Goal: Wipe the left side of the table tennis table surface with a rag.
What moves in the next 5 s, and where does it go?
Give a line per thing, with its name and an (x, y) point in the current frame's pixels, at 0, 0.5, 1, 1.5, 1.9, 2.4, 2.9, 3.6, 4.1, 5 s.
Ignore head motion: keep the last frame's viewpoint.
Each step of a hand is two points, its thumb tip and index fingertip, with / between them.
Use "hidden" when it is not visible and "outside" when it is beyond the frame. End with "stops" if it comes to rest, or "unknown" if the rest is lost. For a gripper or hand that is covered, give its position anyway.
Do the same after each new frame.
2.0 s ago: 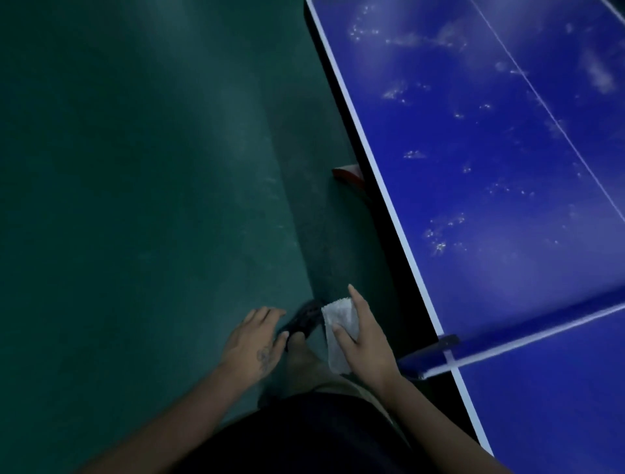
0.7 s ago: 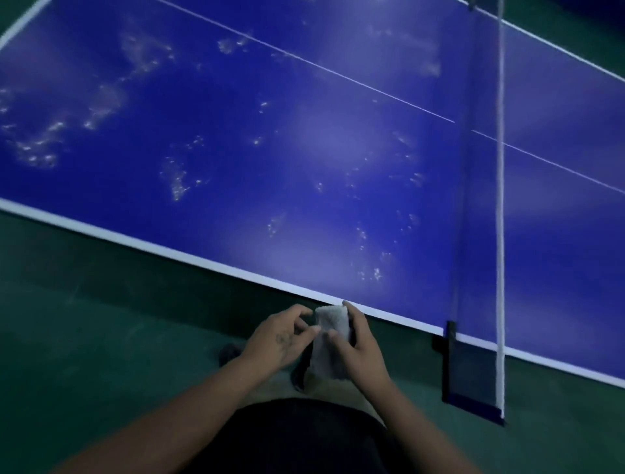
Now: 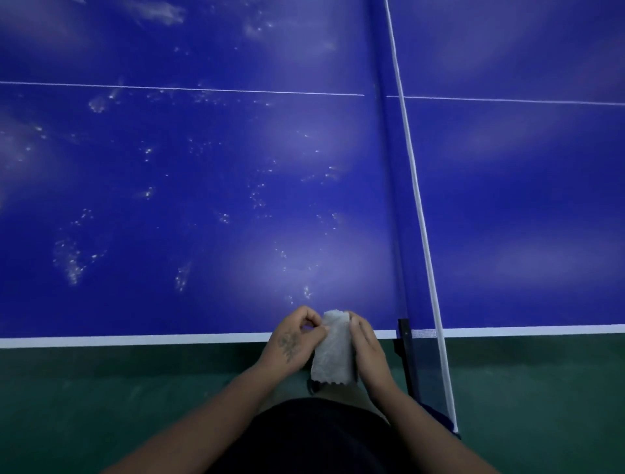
light grey rag: (334, 348) (364, 331) (371, 309) (364, 292) (363, 207) (365, 222) (362, 171) (351, 145) (328, 103) (334, 140)
left hand: (325, 330)/(318, 331) (361, 318)/(354, 317) (370, 284)/(368, 283) (382, 314)/(382, 285) (383, 220)/(379, 199) (378, 229)/(379, 209) (378, 177)/(379, 158) (367, 149)/(368, 132) (342, 100)/(333, 85) (346, 141)/(349, 124)
right hand: (351, 320)/(342, 316) (380, 336)/(366, 308) (381, 311)/(386, 302) (391, 340)/(401, 314) (384, 321)/(390, 297) (379, 285)/(386, 262) (373, 220)/(380, 201) (364, 178)/(379, 165) stops

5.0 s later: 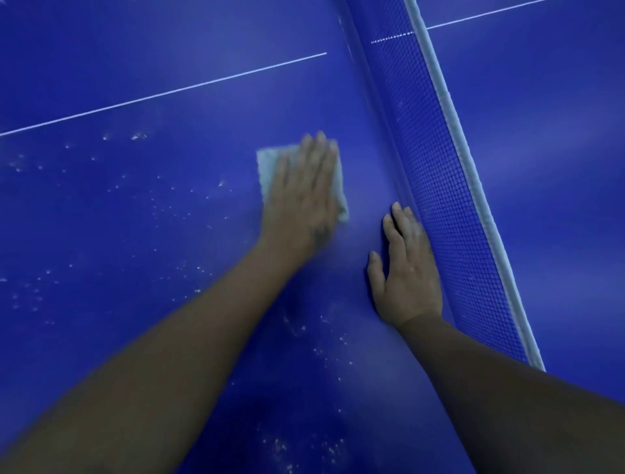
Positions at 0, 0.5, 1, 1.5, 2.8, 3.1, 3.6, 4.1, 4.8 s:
light grey rag: (302, 186) (224, 264) (221, 194) (338, 360) (215, 378) (231, 358) (348, 199) (338, 396) (396, 299)
left hand: (327, 187)/(322, 144) (250, 250)/(218, 216) (249, 177)/(210, 150) (369, 357)/(352, 318) (244, 360)/(202, 332) (259, 337)/(216, 315) (383, 193)/(349, 158) (373, 393)/(352, 354) (435, 311)/(422, 266)
right hand: (379, 247)/(395, 216) (379, 248)/(395, 217) (380, 248)/(396, 216) (379, 250)/(398, 216) (399, 334)/(401, 299) (399, 334)/(401, 299) (399, 333)/(402, 299) (401, 338)/(405, 303) (425, 409)/(425, 375)

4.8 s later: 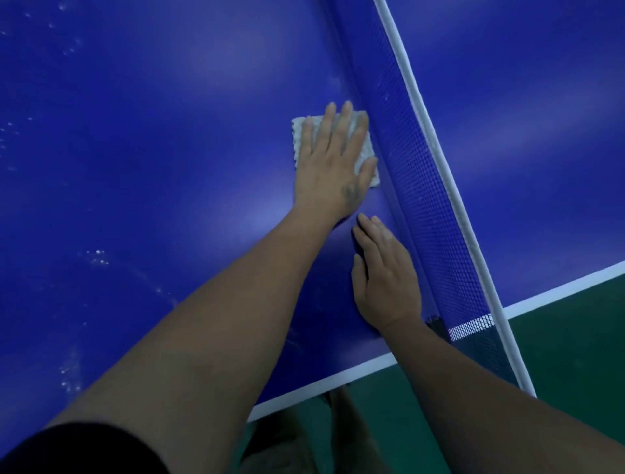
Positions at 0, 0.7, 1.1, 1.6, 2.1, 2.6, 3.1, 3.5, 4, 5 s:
light grey rag: (334, 152) (268, 194) (218, 265) (237, 382) (309, 318) (277, 341) (338, 216) (315, 354) (293, 379) (168, 157)
left hand: (369, 157)/(356, 117) (303, 196)/(286, 154) (251, 253)/(215, 221) (264, 365)/(225, 339) (344, 313)/(317, 276) (308, 329)/(276, 296) (375, 215)/(351, 176) (347, 354)/(335, 312) (328, 373)/(308, 332) (184, 147)/(177, 112)
right hand: (361, 252)/(363, 225) (364, 252)/(362, 228) (365, 253)/(364, 228) (370, 272)/(378, 237) (383, 270)/(376, 241) (404, 296)/(404, 260) (414, 295)/(415, 261) (406, 289)/(410, 259) (371, 302)/(386, 264) (226, 163)/(241, 131)

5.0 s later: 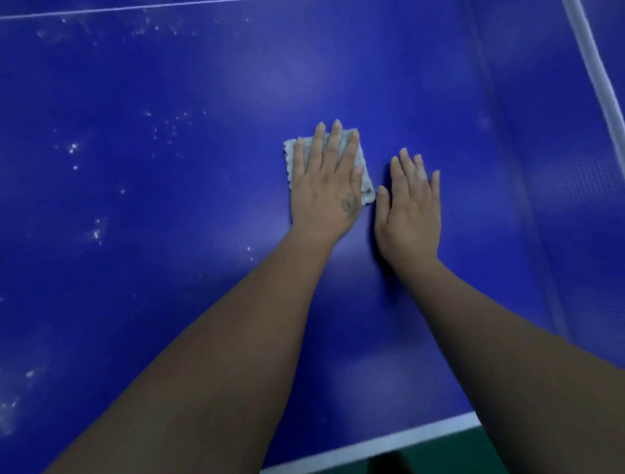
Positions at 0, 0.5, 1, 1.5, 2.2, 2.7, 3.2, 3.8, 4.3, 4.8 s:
light grey rag: (328, 171) (304, 45) (277, 199) (299, 108) (248, 232) (211, 38) (206, 243) (262, 119) (313, 272) (313, 260)
left hand: (354, 165)/(347, 131) (329, 38)/(325, 9) (305, 203)/(293, 160) (327, 109)/(323, 75) (278, 234)/(256, 194) (238, 29)/(219, 3) (231, 235)/(200, 201) (293, 112)/(263, 81) (346, 275)/(329, 230) (344, 264)/(327, 223)
right hand: (389, 185)/(405, 157) (375, 171)/(394, 144) (378, 170)/(396, 144) (377, 169)/(395, 143) (377, 171)/(395, 145) (377, 170)/(395, 144) (377, 171)/(395, 144) (375, 169)/(394, 141) (378, 241)/(390, 210) (382, 267)/(393, 236)

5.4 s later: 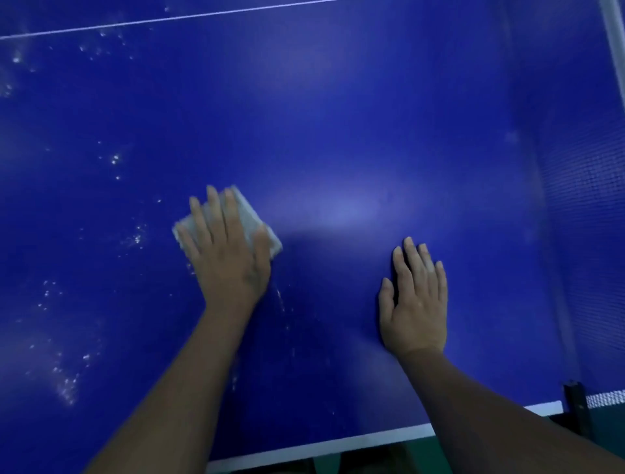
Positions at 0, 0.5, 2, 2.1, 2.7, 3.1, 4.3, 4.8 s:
light grey rag: (228, 237) (272, 271) (259, 316) (241, 350) (287, 375) (286, 440) (201, 176) (194, 65)
left hand: (252, 227)/(219, 197) (300, 262)/(265, 234) (286, 309)/(257, 277) (265, 339)/(231, 311) (310, 361)/(275, 335) (310, 433)/(288, 395) (224, 175)/(214, 135) (215, 61)/(207, 24)
right hand: (393, 277)/(407, 249) (394, 281)/(407, 252) (420, 364)/(428, 327) (420, 364)/(428, 327) (420, 365)/(427, 326) (422, 366)/(431, 328) (248, 187)/(260, 160) (244, 178)/(263, 150)

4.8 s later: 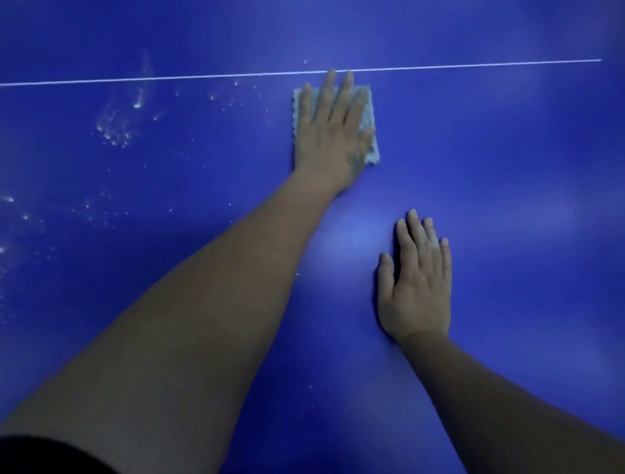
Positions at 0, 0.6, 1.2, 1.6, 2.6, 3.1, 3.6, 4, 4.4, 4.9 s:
light grey rag: (335, 125) (296, 286) (292, 159) (202, 163) (305, 254) (322, 283) (332, 297) (218, 268) (241, 352) (337, 428)
left hand: (367, 125)/(358, 84) (333, 292)/(316, 247) (324, 165)/(315, 123) (235, 160)/(204, 124) (339, 258)/(320, 214) (356, 291)/(340, 245) (368, 307)/(358, 258) (252, 265)/(221, 226) (278, 343)/(244, 306) (376, 437)/(363, 387)
right hand: (392, 253)/(410, 221) (389, 254)/(408, 219) (389, 253)/(409, 219) (389, 253)/(409, 220) (387, 255)/(408, 220) (399, 297)/(414, 261) (400, 340)/(413, 300) stops

